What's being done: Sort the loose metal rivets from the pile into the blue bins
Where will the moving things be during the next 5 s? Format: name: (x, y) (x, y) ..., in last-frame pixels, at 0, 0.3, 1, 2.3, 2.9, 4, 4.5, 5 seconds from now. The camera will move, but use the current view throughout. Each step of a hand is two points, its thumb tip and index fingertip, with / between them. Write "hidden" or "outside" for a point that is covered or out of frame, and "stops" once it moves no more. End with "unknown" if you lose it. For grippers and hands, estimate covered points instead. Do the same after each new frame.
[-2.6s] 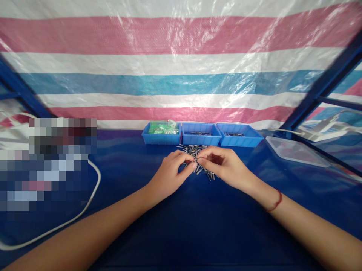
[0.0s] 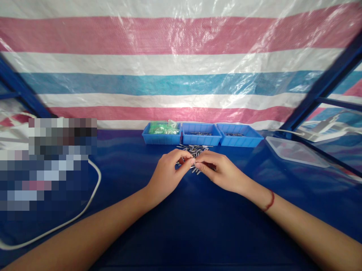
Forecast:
silver metal rivet: (195, 161) (195, 159) (212, 142) hidden hidden hidden hidden hidden
silver metal rivet: hidden hidden hidden (192, 166) (191, 161) (222, 129) hidden hidden
left hand: (192, 160)/(192, 162) (190, 158)/(190, 159) (191, 161)/(194, 157) (188, 165)/(188, 167) (186, 158)/(189, 161) (197, 171)/(194, 167) (191, 165)/(191, 168) (188, 156)/(189, 160)
right hand: (196, 165)/(194, 170) (198, 163)/(196, 165) (216, 142)/(215, 147) (198, 170)/(194, 168) (196, 160)/(197, 160) (218, 137)/(216, 139) (212, 144)/(210, 148) (198, 162)/(199, 158)

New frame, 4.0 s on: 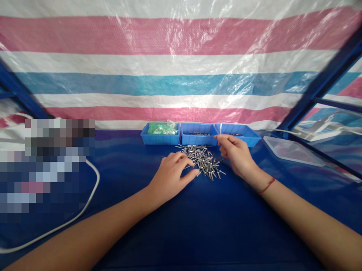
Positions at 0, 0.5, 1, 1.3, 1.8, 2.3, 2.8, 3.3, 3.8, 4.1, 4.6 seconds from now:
silver metal rivet: hidden hidden (192, 159) (194, 158) (195, 159) (229, 126) hidden hidden hidden hidden hidden
silver metal rivet: hidden hidden hidden hidden hidden hidden hidden (193, 159) (194, 159) (195, 159) (231, 134)
left hand: (196, 171)/(193, 167) (190, 165)/(190, 168) (187, 156)/(188, 160) (188, 157)/(190, 159) (192, 160)/(192, 160) (196, 172)/(196, 168) (191, 165)/(190, 169) (188, 159)/(189, 163) (192, 161)/(192, 161) (193, 162)/(192, 159) (201, 179)/(204, 180)
right hand: (216, 137)/(214, 139) (210, 144)/(209, 148) (197, 161)/(197, 158) (198, 159)/(198, 159) (198, 161)/(194, 162) (223, 134)/(220, 136) (217, 138)/(214, 142) (199, 157)/(198, 158) (199, 160)/(196, 161) (197, 161)/(193, 165) (233, 129)/(231, 131)

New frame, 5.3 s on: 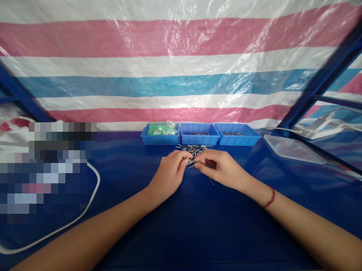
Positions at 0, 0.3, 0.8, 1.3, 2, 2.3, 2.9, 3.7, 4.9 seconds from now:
left hand: (187, 159)/(192, 159) (189, 160)/(195, 159) (192, 163)/(192, 163) (191, 162)/(189, 161) (191, 169)/(191, 168) (187, 165)/(187, 169) (191, 162)/(190, 159) (188, 158)/(190, 160) (187, 166)/(186, 167)
right hand: (196, 165)/(195, 167) (197, 159)/(196, 160) (198, 161)/(197, 161) (196, 162)/(193, 165) (232, 131)/(228, 134) (206, 147)/(206, 153) (197, 161)/(193, 163) (197, 160)/(196, 161) (233, 129)/(230, 131)

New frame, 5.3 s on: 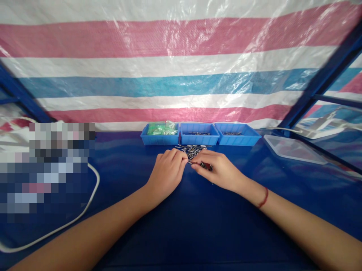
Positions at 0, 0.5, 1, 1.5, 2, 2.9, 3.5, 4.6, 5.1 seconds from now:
silver metal rivet: (189, 162) (190, 160) (191, 158) (202, 148) hidden hidden hidden hidden hidden
silver metal rivet: hidden hidden hidden hidden hidden (188, 153) (191, 158) (199, 154) (234, 123)
left hand: (186, 160)/(186, 162) (189, 162)/(188, 158) (186, 157)/(187, 159) (188, 159)/(190, 155) (178, 165)/(179, 165) (180, 155)/(182, 160) (188, 159)/(188, 160) (187, 158)/(187, 160) (191, 169)/(194, 166)
right hand: (195, 164)/(192, 165) (191, 164)/(191, 167) (193, 160)/(192, 161) (207, 149)/(205, 150) (228, 128)/(234, 121) (194, 162)/(193, 154) (197, 162)/(192, 161) (197, 156)/(196, 156) (237, 123)/(238, 123)

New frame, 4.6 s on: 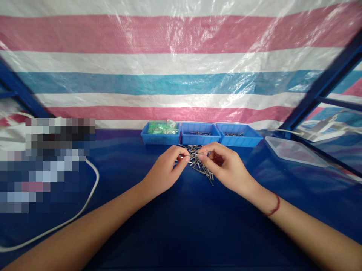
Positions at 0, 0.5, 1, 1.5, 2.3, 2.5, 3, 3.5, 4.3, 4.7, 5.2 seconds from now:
silver metal rivet: (201, 154) (237, 124) hidden hidden hidden hidden hidden hidden hidden hidden hidden
silver metal rivet: hidden hidden hidden (195, 161) (197, 158) (195, 159) (236, 127) hidden hidden hidden hidden
left hand: (188, 158)/(189, 160) (192, 169)/(196, 167) (193, 172)/(192, 175) (194, 164)/(194, 159) (190, 160)/(192, 161) (192, 162)/(193, 163) (181, 156)/(184, 154) (176, 161)/(177, 163) (191, 158)/(191, 160) (195, 161)/(197, 161) (190, 159)/(190, 158)
right hand: (199, 157)/(198, 156) (240, 124)/(241, 124) (212, 146)/(210, 145) (197, 165)/(194, 167) (198, 161)/(197, 160) (199, 161)/(198, 160) (235, 128)/(233, 134) (224, 135)/(221, 140) (199, 156)/(197, 155) (198, 159)/(196, 159) (196, 162)/(193, 166)

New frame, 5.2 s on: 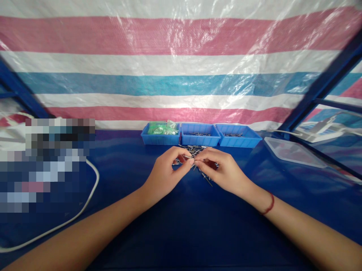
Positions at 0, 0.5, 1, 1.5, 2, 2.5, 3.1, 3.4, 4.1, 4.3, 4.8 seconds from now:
silver metal rivet: (195, 160) (229, 135) hidden hidden hidden hidden hidden hidden hidden hidden hidden
silver metal rivet: hidden hidden hidden (184, 162) (193, 158) (194, 158) (192, 159) (201, 141) hidden hidden hidden
left hand: (190, 160)/(190, 158) (176, 160)/(180, 159) (176, 163)/(177, 164) (183, 166)/(187, 162) (190, 159)/(191, 158) (192, 162)/(196, 161) (191, 162)/(190, 161) (191, 168)/(190, 159) (185, 165)/(184, 167) (189, 164)/(190, 166) (192, 162)/(193, 161)
right hand: (196, 163)/(193, 166) (229, 131)/(228, 136) (214, 139)/(212, 148) (203, 153)/(200, 161) (196, 161)/(194, 163) (197, 159)/(196, 158) (196, 162)/(192, 165) (202, 151)/(199, 155) (204, 151)/(204, 155) (193, 170)/(191, 169) (194, 166)/(190, 169)

